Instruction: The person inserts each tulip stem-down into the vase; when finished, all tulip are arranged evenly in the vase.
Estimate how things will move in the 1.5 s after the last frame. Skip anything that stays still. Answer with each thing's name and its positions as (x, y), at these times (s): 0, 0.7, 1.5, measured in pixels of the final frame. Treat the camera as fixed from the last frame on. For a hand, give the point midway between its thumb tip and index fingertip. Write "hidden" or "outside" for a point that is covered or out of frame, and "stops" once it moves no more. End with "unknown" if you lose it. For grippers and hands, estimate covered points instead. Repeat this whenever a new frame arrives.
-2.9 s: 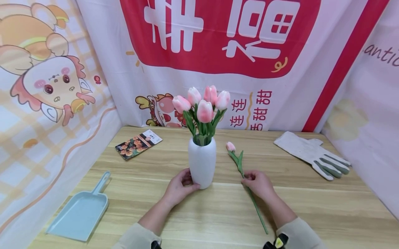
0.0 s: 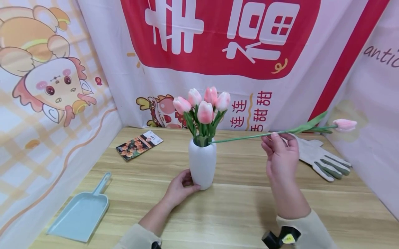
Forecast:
pale pink tulip with green stem: (281, 133) (265, 124) hidden
right hand: (272, 131) (238, 133) unknown

